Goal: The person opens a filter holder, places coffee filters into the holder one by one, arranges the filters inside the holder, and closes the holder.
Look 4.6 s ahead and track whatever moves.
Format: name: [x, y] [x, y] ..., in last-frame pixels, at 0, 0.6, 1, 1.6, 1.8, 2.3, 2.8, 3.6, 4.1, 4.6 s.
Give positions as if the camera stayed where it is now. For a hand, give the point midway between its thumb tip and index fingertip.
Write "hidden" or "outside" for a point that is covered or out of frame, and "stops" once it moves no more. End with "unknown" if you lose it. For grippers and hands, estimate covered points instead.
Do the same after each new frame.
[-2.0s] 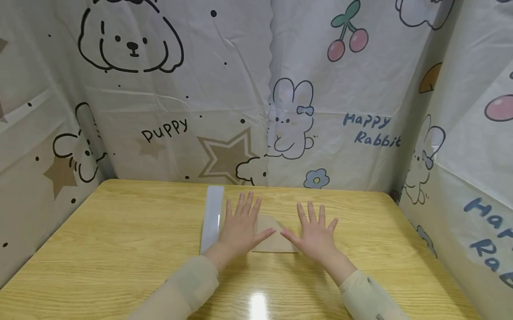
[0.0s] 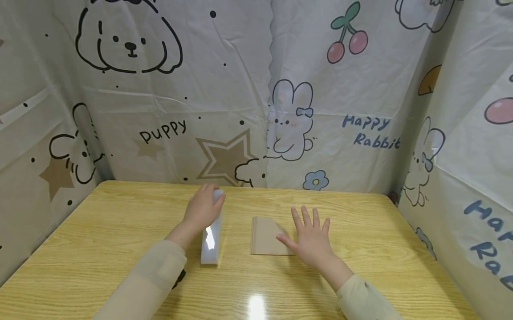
translucent white filter holder with hinged lid: [212, 228] [216, 233] [225, 238] [237, 247] [238, 248] [246, 251] [246, 250] [244, 247] stops
left hand: [218, 190] [222, 194] [225, 199] [233, 207] [234, 209] [235, 214] [235, 217] [237, 220] [232, 236] [230, 236]

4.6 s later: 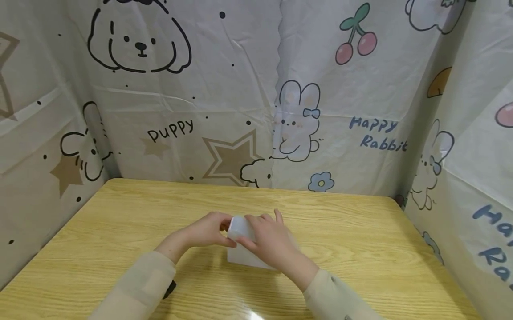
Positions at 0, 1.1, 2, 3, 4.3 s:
left hand: [236, 235] [230, 236] [227, 230] [217, 229] [214, 228]
right hand: [236, 226] [247, 217] [260, 215] [270, 219] [284, 225]

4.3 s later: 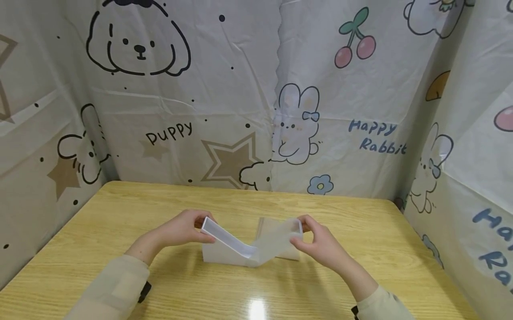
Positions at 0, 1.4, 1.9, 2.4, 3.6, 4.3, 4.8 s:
translucent white filter holder with hinged lid: [248, 249] [250, 250] [250, 249] [250, 249] [252, 249] [258, 247] [260, 247]
brown paper coffee filter: [277, 240] hidden [280, 239] [298, 235] [315, 213] [309, 202] [303, 194]
left hand: [212, 232] [212, 233] [212, 233] [212, 232] [215, 230] [222, 230] [224, 230]

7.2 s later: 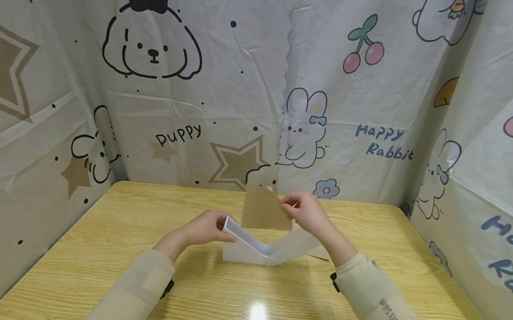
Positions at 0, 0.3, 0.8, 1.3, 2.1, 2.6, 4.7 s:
brown paper coffee filter: [264, 210] [261, 214] [256, 222] [253, 229] [250, 234] stops
right hand: [275, 205] [270, 210] [265, 218] [261, 224] [259, 228] [257, 230] [318, 233]

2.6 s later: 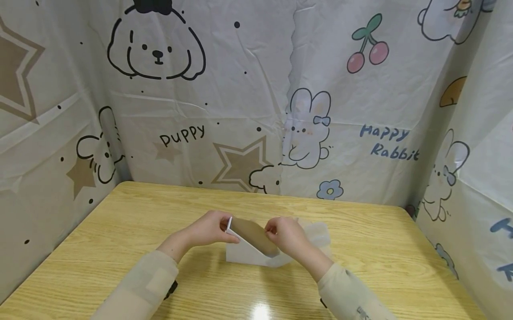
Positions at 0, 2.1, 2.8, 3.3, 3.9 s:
brown paper coffee filter: hidden [312, 240] [316, 236] [320, 223] [318, 219]
right hand: [261, 231] [322, 234] [322, 231] [324, 221] [325, 215]

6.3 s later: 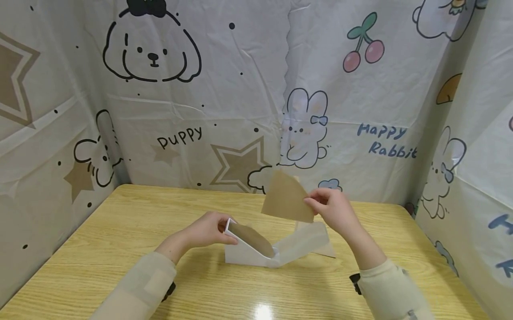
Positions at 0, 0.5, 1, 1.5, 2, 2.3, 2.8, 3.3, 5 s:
brown paper coffee filter: [286, 199] [275, 205] [264, 217] [257, 223] [252, 232] [251, 236] [250, 239] stops
right hand: [297, 200] [286, 206] [274, 214] [267, 221] [261, 232] [259, 237] [258, 241] [260, 235] unknown

